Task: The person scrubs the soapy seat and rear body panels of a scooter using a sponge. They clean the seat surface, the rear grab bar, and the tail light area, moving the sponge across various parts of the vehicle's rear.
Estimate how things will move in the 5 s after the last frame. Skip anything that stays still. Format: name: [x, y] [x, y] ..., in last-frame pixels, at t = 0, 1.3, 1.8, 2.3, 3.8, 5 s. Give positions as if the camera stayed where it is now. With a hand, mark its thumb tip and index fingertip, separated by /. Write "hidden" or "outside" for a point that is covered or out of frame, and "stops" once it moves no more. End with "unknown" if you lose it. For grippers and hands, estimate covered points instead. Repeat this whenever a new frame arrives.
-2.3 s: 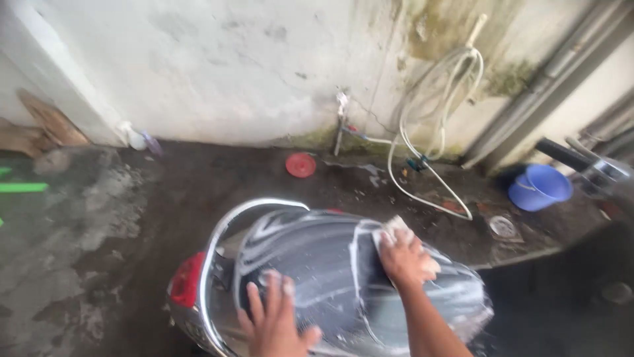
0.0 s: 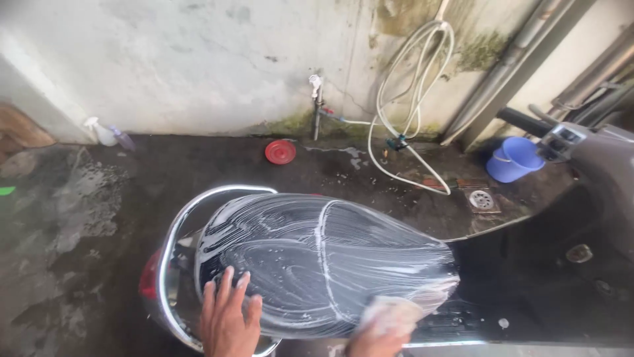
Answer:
soapy beige sponge cloth: [389, 319] [374, 272] [371, 319] [434, 283] [270, 194] [243, 356]
left hand: [254, 301]/[243, 274] [308, 342]/[301, 266] [279, 311]/[278, 269] [312, 333]/[298, 261] [186, 297]/[159, 289] [191, 330]/[205, 311]
right hand: [383, 315]/[405, 303] [345, 263]/[375, 250] [410, 282]/[440, 294] [420, 266]/[456, 283] [237, 182]/[270, 185] outside

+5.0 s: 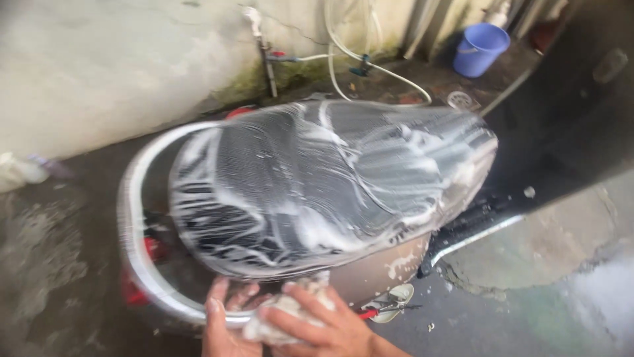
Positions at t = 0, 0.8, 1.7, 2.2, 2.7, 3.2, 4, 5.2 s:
soapy beige sponge cloth: [289, 312] [362, 286] [282, 343] [219, 317] [232, 300] [158, 281] [125, 290] [198, 290]
left hand: [207, 309]/[218, 284] [296, 308]/[309, 307] [285, 350]/[259, 348] [240, 323]/[220, 305] [277, 307]/[237, 290] [167, 273]/[157, 252] [115, 294]/[121, 274] [214, 297]/[213, 286]
right hand: [287, 348]/[273, 345] [346, 298]/[358, 269] [267, 329]/[275, 328] [260, 337]/[257, 328] [262, 298]/[294, 299] [259, 295]/[283, 287] [257, 294]/[287, 285] [254, 312]/[284, 291]

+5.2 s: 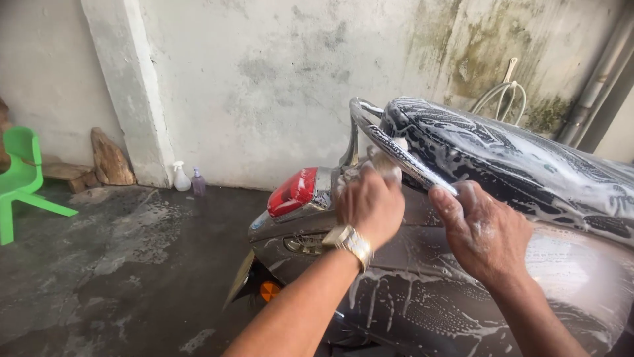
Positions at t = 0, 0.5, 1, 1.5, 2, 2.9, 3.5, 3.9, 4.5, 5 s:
soapy beige sponge cloth: [374, 169] [380, 148] [303, 248] [272, 244] [425, 272] [587, 297] [546, 278] outside outside [579, 354]
left hand: [390, 177]/[382, 181] [405, 153]/[392, 142] [320, 278]/[314, 250] [263, 226]/[246, 220] [448, 295]/[444, 226] [439, 292]/[446, 229] [443, 292]/[459, 226] [445, 300]/[463, 231] [449, 299]/[460, 229] [451, 295]/[461, 234]
right hand: [437, 190]/[455, 216] [437, 185]/[456, 215] [439, 188]/[464, 221] [442, 188]/[464, 220] [452, 195]/[448, 201] [590, 285]/[616, 291] [544, 256]/[564, 239] outside outside [598, 346]/[626, 353]

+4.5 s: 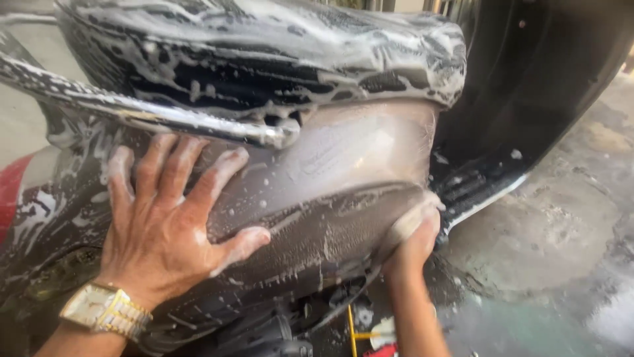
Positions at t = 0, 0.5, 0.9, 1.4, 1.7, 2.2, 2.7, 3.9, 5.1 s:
soapy beige sponge cloth: [409, 224] [393, 224] [396, 165] [348, 161] [372, 166] [429, 151] [404, 225] [253, 306] [213, 205]
left hand: [260, 247]/[238, 160] [260, 243]/[237, 166] [242, 221]/[229, 167] [241, 220]/[227, 167] [247, 207]/[229, 158] [248, 207]/[228, 155] [243, 207]/[228, 155] [228, 212]/[236, 171] [104, 210]/[135, 163]
right hand: [415, 225]/[436, 207] [402, 210]/[423, 203] [392, 143]/[415, 128] [319, 195]/[336, 129] [349, 203]/[374, 127] [420, 119]/[427, 115] [435, 217]/[433, 207] [257, 324]/[221, 329] [189, 264]/[162, 210]

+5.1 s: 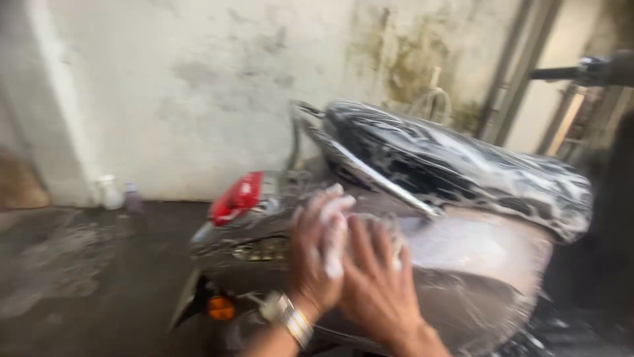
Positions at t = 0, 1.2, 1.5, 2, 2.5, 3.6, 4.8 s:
soapy beige sponge cloth: [374, 241] [192, 214] [209, 192] [245, 181] [190, 219] [266, 254] [462, 297]
left hand: [340, 221]/[351, 201] [199, 180]/[208, 201] [228, 167]/[221, 188] [260, 164]/[258, 170] [196, 187]/[205, 208] [291, 263]/[281, 228] [348, 304]/[388, 242]
right hand: [329, 275]/[332, 232] [353, 260]/[340, 219] [351, 262]/[336, 219] [345, 275]/[336, 217] [344, 292]/[341, 219] [388, 301]/[397, 222] [443, 298]/[480, 286]

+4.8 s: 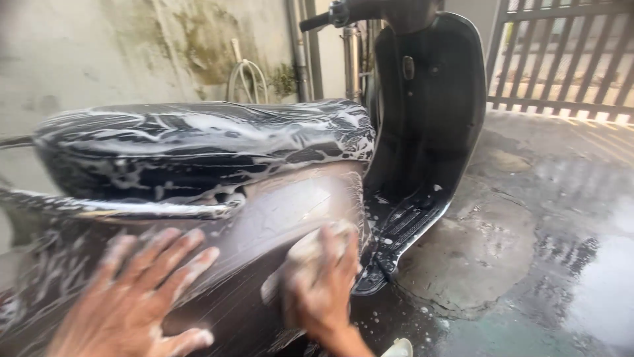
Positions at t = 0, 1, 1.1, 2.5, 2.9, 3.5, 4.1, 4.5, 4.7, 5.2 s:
soapy beige sponge cloth: [312, 258] [346, 232] [346, 256] [321, 228] [288, 216] [314, 205] [334, 194] [342, 184] [326, 198] [355, 204]
left hand: [210, 340]/[211, 254] [216, 306]/[204, 234] [215, 304]/[204, 233] [219, 306]/[200, 233] [215, 305]/[193, 232] [217, 300]/[194, 231] stops
right hand: [297, 269]/[322, 238] [345, 229]/[342, 229] [360, 235]/[364, 236] [320, 211]/[321, 192] [267, 215]/[274, 179] [301, 195]/[307, 173] [329, 182]/[332, 168] [334, 176]/[338, 176] [326, 193]/[313, 173] [357, 192]/[357, 183]

